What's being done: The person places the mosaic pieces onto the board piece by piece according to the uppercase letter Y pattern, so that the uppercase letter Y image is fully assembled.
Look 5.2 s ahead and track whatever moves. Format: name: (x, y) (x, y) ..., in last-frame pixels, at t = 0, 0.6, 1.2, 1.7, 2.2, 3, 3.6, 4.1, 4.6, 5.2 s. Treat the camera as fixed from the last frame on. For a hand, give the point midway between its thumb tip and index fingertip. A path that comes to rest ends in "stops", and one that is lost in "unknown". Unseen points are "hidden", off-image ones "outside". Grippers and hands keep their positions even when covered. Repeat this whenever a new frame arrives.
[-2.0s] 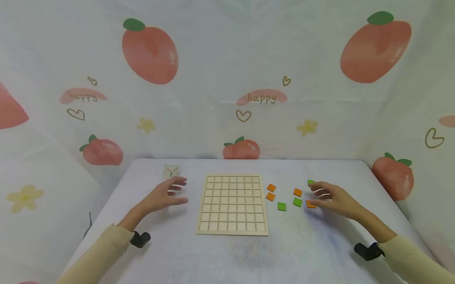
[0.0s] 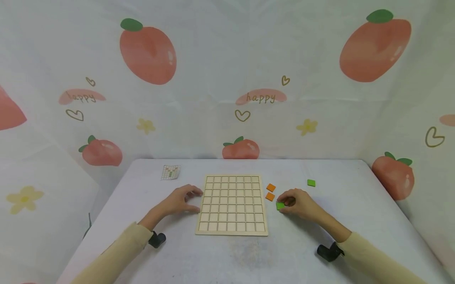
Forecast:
green square mosaic tile: (281, 206) (278, 204) (268, 198) (254, 199) (240, 209) (231, 215) stops
right hand: (278, 208) (276, 206) (267, 202) (252, 202) (237, 212) (228, 218) (228, 219) (227, 220) (232, 217) (256, 206)

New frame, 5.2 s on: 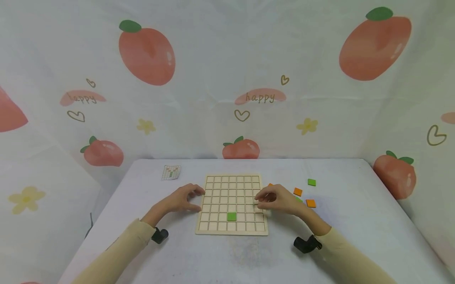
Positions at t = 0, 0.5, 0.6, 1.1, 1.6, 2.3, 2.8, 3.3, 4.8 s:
green square mosaic tile: (299, 200) (299, 200) (299, 200) (299, 200) (299, 200) (298, 201) (298, 200) (298, 199) (271, 192)
right hand: (255, 206) (280, 202) (285, 202) (301, 197) (300, 201) (296, 204) (296, 205) (296, 203) (268, 195)

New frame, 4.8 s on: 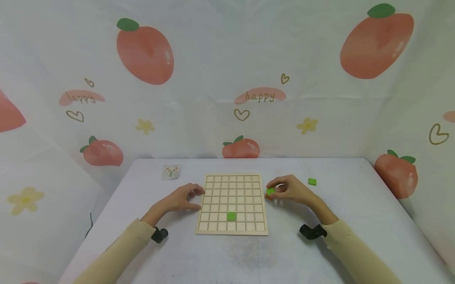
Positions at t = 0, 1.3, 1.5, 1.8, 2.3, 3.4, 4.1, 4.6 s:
green square mosaic tile: (271, 192) (234, 205) (233, 206) stops
right hand: (268, 195) (232, 208) (229, 209) (229, 210) (228, 211) (231, 210) (246, 204) (278, 201)

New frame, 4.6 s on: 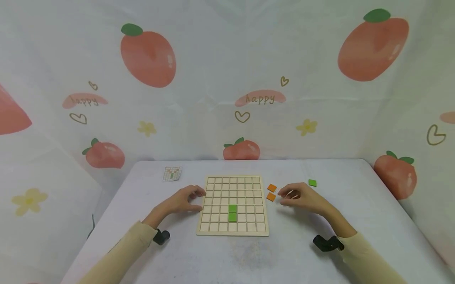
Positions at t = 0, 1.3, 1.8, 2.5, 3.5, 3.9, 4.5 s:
green square mosaic tile: (312, 183) (312, 183) (312, 183) (312, 182) (309, 181) (297, 180) (263, 192)
right hand: (279, 201) (314, 186) (312, 183) (311, 185) (308, 183) (296, 182) (261, 194)

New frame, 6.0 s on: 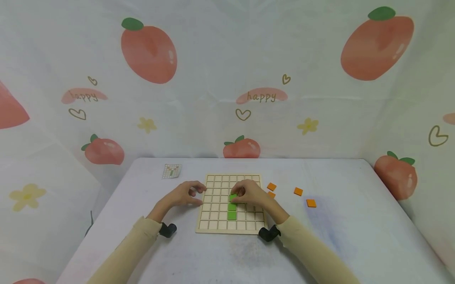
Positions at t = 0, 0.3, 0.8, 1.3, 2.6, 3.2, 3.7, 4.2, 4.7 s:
right hand: (228, 201) (228, 201) (228, 201) (236, 197) (271, 197) (268, 198) (269, 198) (271, 197) (274, 196)

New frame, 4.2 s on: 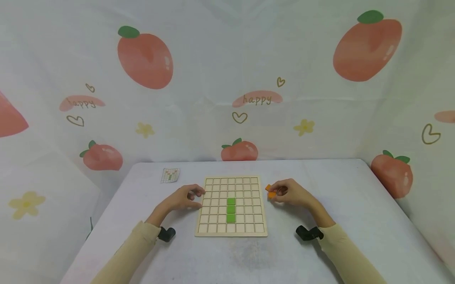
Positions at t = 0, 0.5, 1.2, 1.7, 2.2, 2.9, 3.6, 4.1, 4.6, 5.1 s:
orange square mosaic tile: (272, 195) (275, 195) (277, 196) (263, 192) (244, 190) (228, 187) (219, 185) (216, 186) stops
right hand: (269, 198) (273, 198) (274, 199) (261, 195) (241, 193) (224, 190) (214, 188) (212, 188) (212, 189) (215, 186)

